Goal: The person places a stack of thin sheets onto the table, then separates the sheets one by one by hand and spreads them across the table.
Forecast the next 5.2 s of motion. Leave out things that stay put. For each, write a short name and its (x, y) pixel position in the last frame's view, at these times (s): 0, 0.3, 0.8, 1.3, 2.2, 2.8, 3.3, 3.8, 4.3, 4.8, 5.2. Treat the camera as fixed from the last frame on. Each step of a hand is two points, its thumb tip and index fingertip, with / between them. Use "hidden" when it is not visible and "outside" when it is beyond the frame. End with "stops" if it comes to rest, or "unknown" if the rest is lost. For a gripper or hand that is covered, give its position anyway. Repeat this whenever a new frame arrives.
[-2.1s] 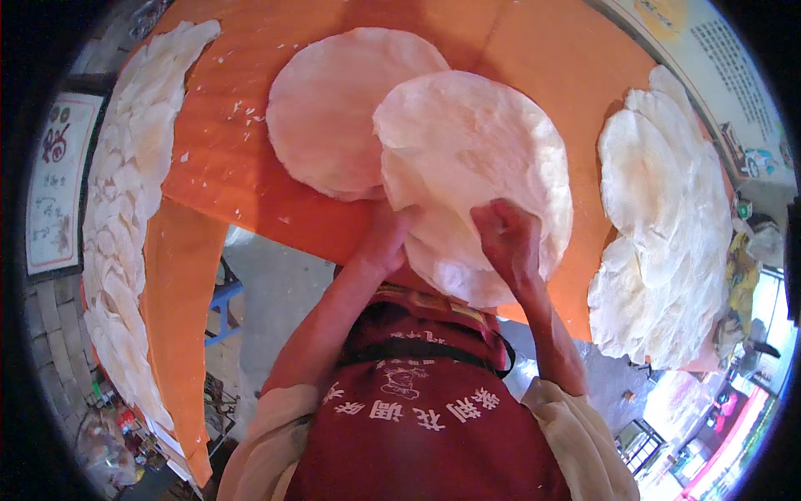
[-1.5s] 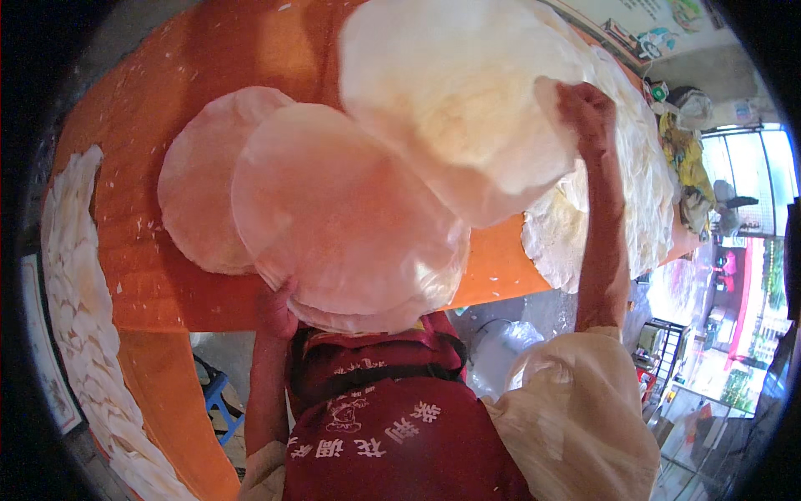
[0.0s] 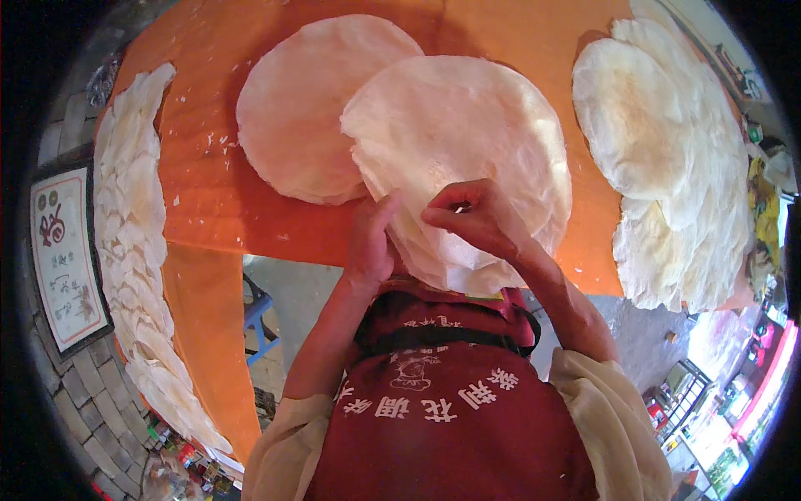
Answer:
thin round white dough sheet: (457, 163) (450, 161) (591, 78) (589, 17) stops
thin round white dough sheet: hidden hidden (446, 173) (434, 168) (634, 167) (629, 190) (625, 206) (625, 206) hidden hidden hidden
thin round white dough sheet: hidden hidden hidden hidden (465, 179) (555, 135) (638, 127) (625, 114) stops
thin round white dough sheet: hidden hidden hidden hidden hidden (447, 158) (447, 158) (481, 142) (407, 91) (391, 115) (412, 101)
left hand: (394, 193)/(406, 177) (396, 214)/(397, 195) (374, 223)/(368, 197) (378, 225)/(382, 202) (373, 223)/(372, 200) (304, 190)/(304, 179) (275, 169)/(272, 167) (300, 201)/(299, 198) (304, 145)/(343, 139) (337, 155)/(355, 143) (322, 169)/(331, 160)
right hand: (431, 219)/(432, 214) (417, 198)/(427, 193) (651, 10)/(644, 3) (584, 108)/(570, 108) (704, 195)/(717, 199) (639, 104)/(627, 75) (683, 215)/(675, 210) (564, 197)/(565, 189) (385, 207)/(378, 185) (383, 221)/(396, 197) (422, 151)/(426, 144)

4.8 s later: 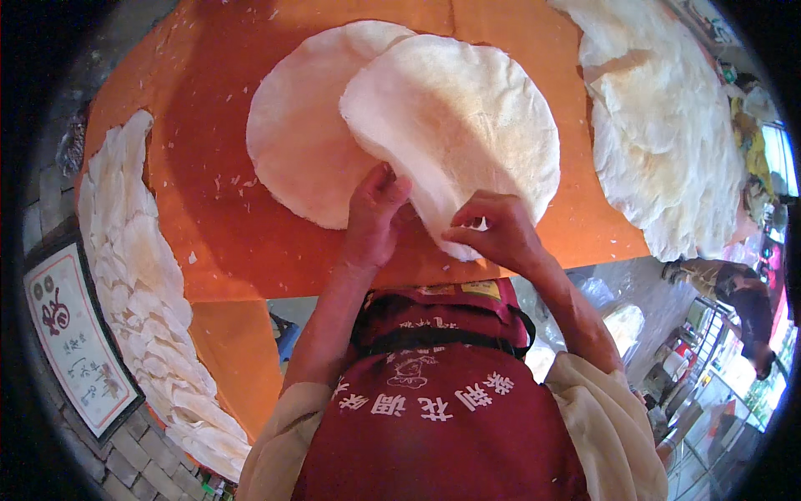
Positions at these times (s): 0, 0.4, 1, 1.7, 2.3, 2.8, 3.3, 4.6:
thin round white dough sheet: (457, 132) (469, 114) (607, 29) (598, 4) hidden hidden hidden hidden
thin round white dough sheet: hidden (397, 199) (427, 162) (513, 77) (582, 58) (582, 58) (582, 58) hidden
thin round white dough sheet: (313, 125) (313, 125) (313, 125) (313, 125) (348, 123) (339, 118) (439, 83) (570, 102)
left hand: (401, 179)/(408, 163) (367, 193)/(368, 181) (311, 207)/(338, 191) (354, 207)/(354, 191) (286, 209)/(295, 204) (308, 193)/(309, 183) (259, 232)/(266, 219) (579, 151)/(572, 147)
right hand: (453, 238)/(461, 212) (478, 161)/(477, 153) (587, 116)/(585, 99) (568, 34)/(569, 33) (418, 140)/(414, 118) (319, 204)/(322, 178) (552, 52)/(543, 59) (604, 138)/(594, 146)

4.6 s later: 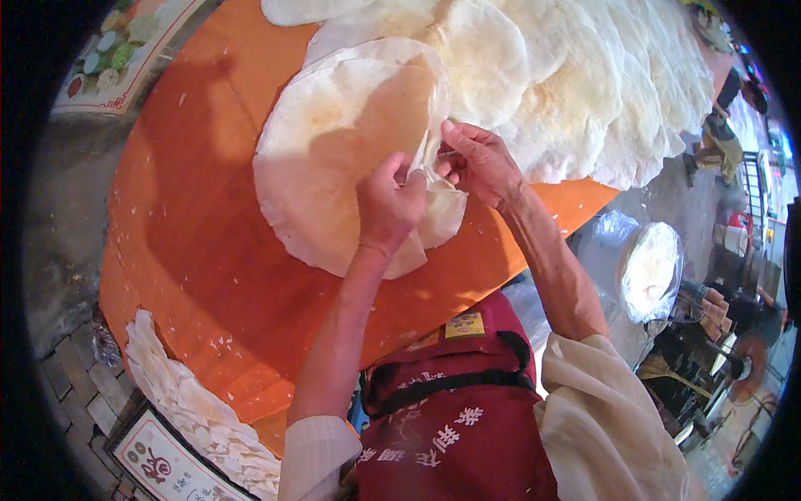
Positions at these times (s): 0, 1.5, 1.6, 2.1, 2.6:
thin round white dough sheet: (353, 150) (345, 148) (343, 132) (122, 108) (126, 312)
thin round white dough sheet: hidden (414, 154) (416, 144) (395, 156) (395, 156)
left hand: (424, 171)/(419, 167) (306, 154)/(310, 140) (291, 151)/(295, 137) (96, 75)/(105, 67) (154, 407)/(121, 377)
right hand: (448, 128)/(444, 145) (426, 157)/(433, 105) (418, 168)/(427, 119) (424, 175)/(438, 124) (423, 192)/(419, 148)

